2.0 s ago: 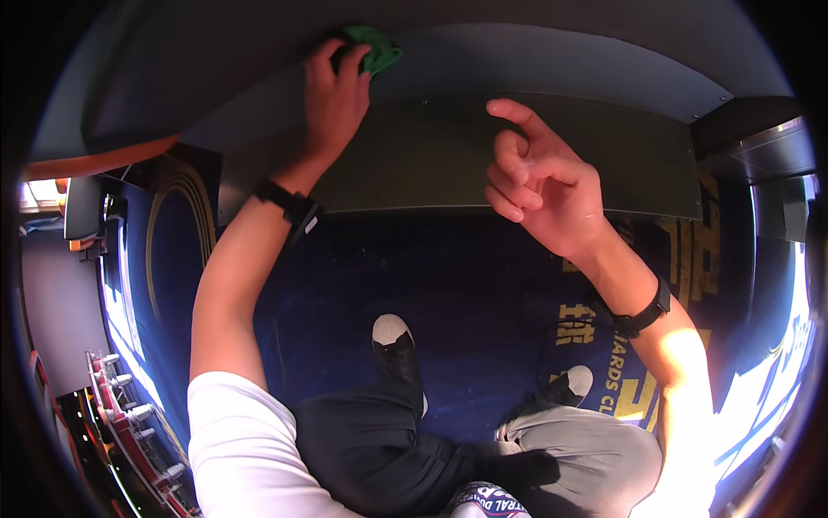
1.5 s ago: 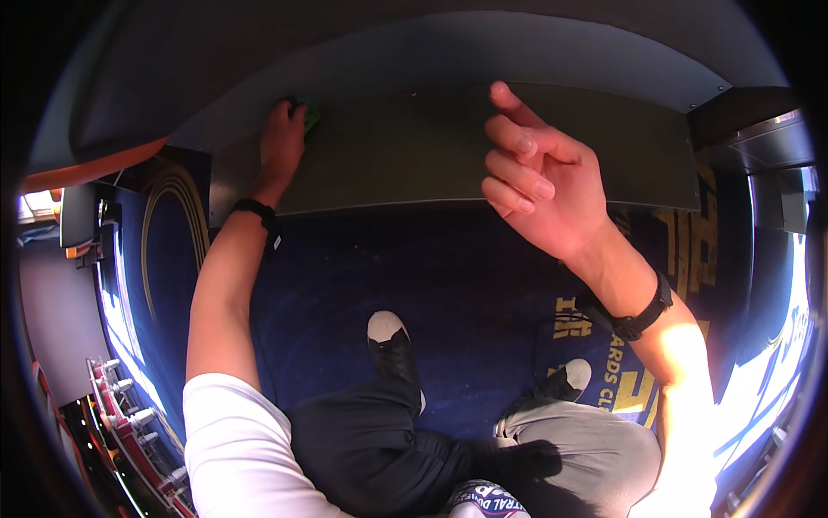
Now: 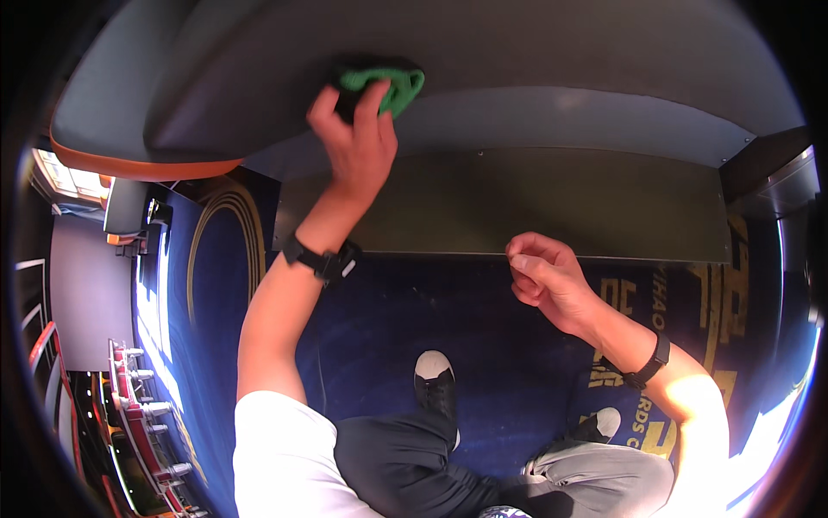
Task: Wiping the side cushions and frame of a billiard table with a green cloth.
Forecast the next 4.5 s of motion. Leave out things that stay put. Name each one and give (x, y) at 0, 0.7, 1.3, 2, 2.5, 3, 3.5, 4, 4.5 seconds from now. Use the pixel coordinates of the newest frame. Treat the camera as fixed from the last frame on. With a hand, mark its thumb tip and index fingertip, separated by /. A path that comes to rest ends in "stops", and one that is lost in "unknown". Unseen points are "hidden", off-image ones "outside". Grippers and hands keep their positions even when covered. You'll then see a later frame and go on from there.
green and dark gray cloth: (382, 88) (380, 162) (317, 105) (257, 147) (346, 119) (300, 134) (430, 77) (601, 160) (586, 195)
left hand: (378, 105)/(381, 81) (366, 167)/(391, 149) (295, 130)/(326, 111) (242, 154)/(229, 168) (324, 143)/(334, 123) (305, 130)/(288, 125) (464, 87)/(439, 68) (583, 156)/(588, 133) (586, 196)/(589, 157)
right hand: (515, 259)/(513, 259) (546, 272)/(542, 272) (523, 267)/(515, 265) (493, 304)/(493, 304) (508, 311)/(506, 311) (520, 317)/(517, 316) (488, 312)/(483, 315) (497, 333)/(496, 341) (559, 270)/(568, 257)

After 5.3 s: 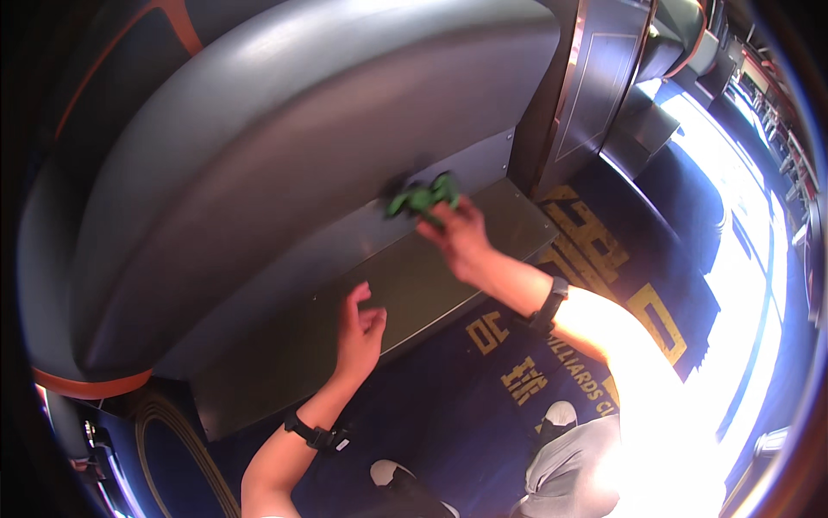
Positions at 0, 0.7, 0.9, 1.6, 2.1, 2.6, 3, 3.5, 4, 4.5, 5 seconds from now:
green and dark gray cloth: (424, 199) (472, 156) (385, 196) (473, 143) (500, 125) (382, 204) (546, 109) (337, 217) (364, 192) (534, 63) (360, 153)
left hand: (383, 322)/(365, 293) (460, 412)/(471, 408) (458, 425)/(468, 422) (428, 451)/(435, 449) (424, 456)/(430, 452) (426, 441)/(430, 439) (408, 437)/(410, 435) (406, 455)/(407, 455) (406, 444)/(403, 442) (382, 446)/(385, 444) (393, 439)/(393, 437)
right hand: (452, 188)/(455, 180) (446, 160)/(462, 156) (371, 196)/(388, 183) (505, 137)/(514, 144) (466, 136)/(480, 130) (391, 196)/(389, 193) (528, 100)/(549, 95) (325, 268)/(317, 238) (388, 176)/(396, 163) (501, 70)/(521, 54) (329, 196)/(338, 159)

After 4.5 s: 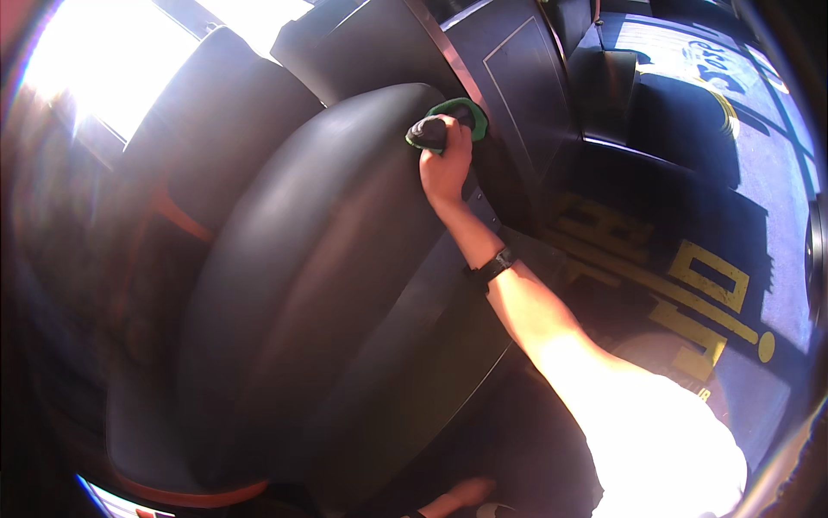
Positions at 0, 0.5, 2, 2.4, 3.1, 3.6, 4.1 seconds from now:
green and dark gray cloth: (446, 124) (361, 276) (340, 242) (328, 222) (376, 387) (365, 402) (352, 421)
left hand: (491, 489)/(495, 486) (497, 480)/(499, 478) (508, 484)/(507, 484) (511, 484)/(513, 482) (506, 471)/(511, 464) (377, 410)/(389, 389) (343, 448)/(333, 438)
right hand: (427, 149)/(431, 126) (355, 315)/(346, 289) (347, 227)/(345, 212) (317, 269)/(306, 252) (379, 390)/(366, 381) (382, 379)/(371, 371) (414, 423)/(379, 402)

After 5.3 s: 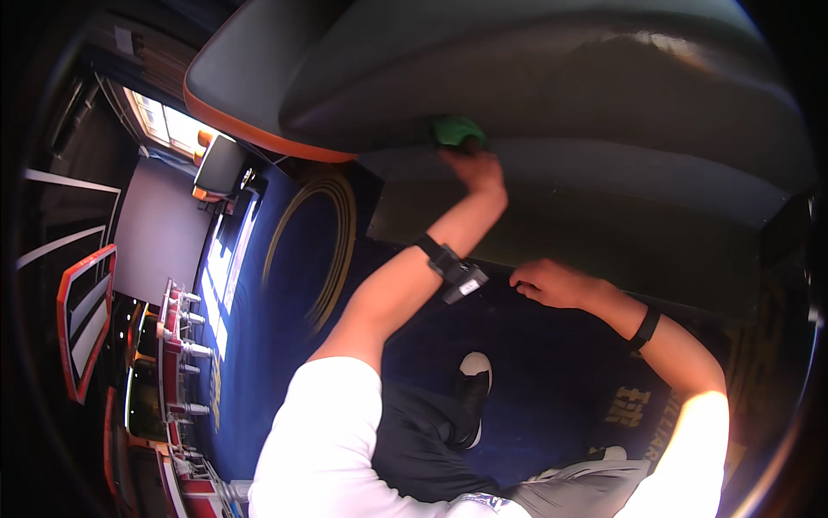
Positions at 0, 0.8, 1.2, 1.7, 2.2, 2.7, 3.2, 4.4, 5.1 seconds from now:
green and dark gray cloth: (457, 135) (482, 126) (490, 121) (491, 37) (577, 119) (489, 52) (504, 124) (429, 57) (378, 74)
left hand: (468, 139)/(445, 137) (470, 124)/(496, 126) (478, 109)/(473, 122) (505, 67)/(456, 41) (578, 147)/(580, 118) (494, 77)/(475, 60) (496, 129)/(481, 115) (424, 68)/(390, 62) (380, 83)/(348, 85)
right hand: (519, 290)/(515, 285) (536, 305)/(539, 298) (539, 303)/(542, 301) (536, 306)/(540, 304) (546, 314)/(549, 310) (550, 313)/(552, 311) (551, 316)/(555, 312) (554, 320)/(557, 317) (555, 329)/(558, 327)

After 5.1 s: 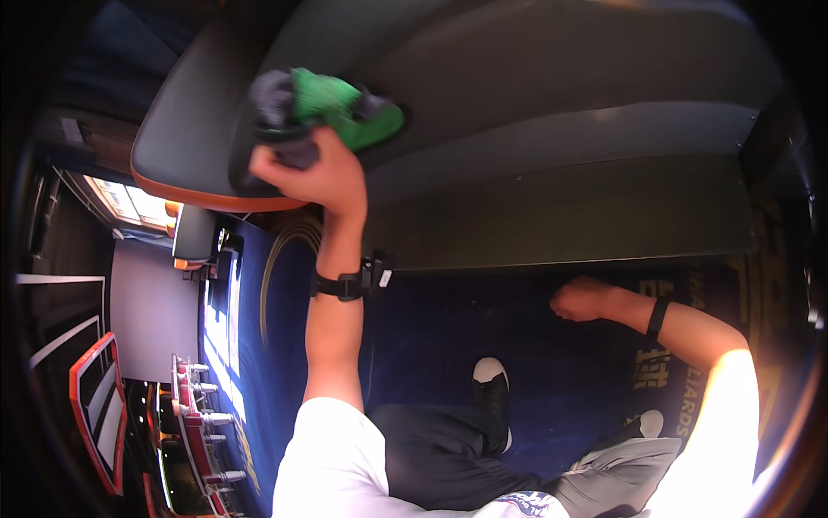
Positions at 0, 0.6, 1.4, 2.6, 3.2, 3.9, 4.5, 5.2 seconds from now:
green and dark gray cloth: (317, 111) (387, 188) (365, 170) (316, 216) (306, 172) (252, 179) (289, 194) (544, 213)
left hand: (322, 120)/(290, 130) (389, 183)/(371, 175) (373, 179)/(357, 174) (310, 196)/(296, 203) (325, 159)/(309, 156) (292, 148)/(296, 148) (277, 183)/(276, 179) (530, 209)/(525, 186)
right hand: (560, 314)/(563, 311) (556, 312)/(560, 307) (549, 315)/(552, 312) (569, 329)/(573, 326) (540, 332)/(543, 327) (572, 356)/(572, 354) (570, 362)/(573, 359) (583, 302)/(583, 297)

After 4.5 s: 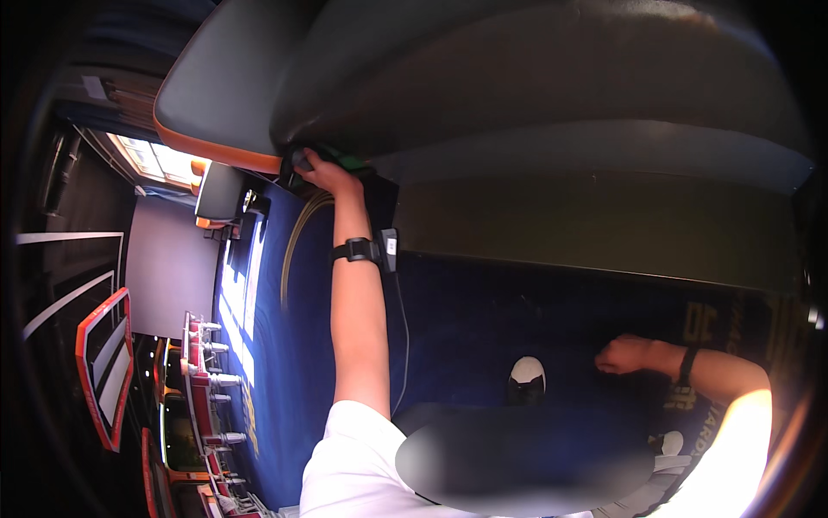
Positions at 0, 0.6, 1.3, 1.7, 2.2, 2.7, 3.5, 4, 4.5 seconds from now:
green and dark gray cloth: (323, 161) (606, 215) (556, 203) (598, 234) (414, 225) (555, 221) (509, 193) (508, 204) (531, 220)
left hand: (311, 147)/(310, 143) (593, 208)/(589, 183) (566, 228)/(558, 208) (584, 248)/(585, 232) (428, 220)/(416, 217) (547, 238)/(541, 226) (526, 209)/(517, 199) (523, 223)/(514, 211) (537, 233)/(528, 222)
right hand: (600, 369)/(603, 366) (626, 312)/(627, 306) (611, 328)/(616, 323) (609, 341)/(613, 337) (621, 354)/(625, 350) stops

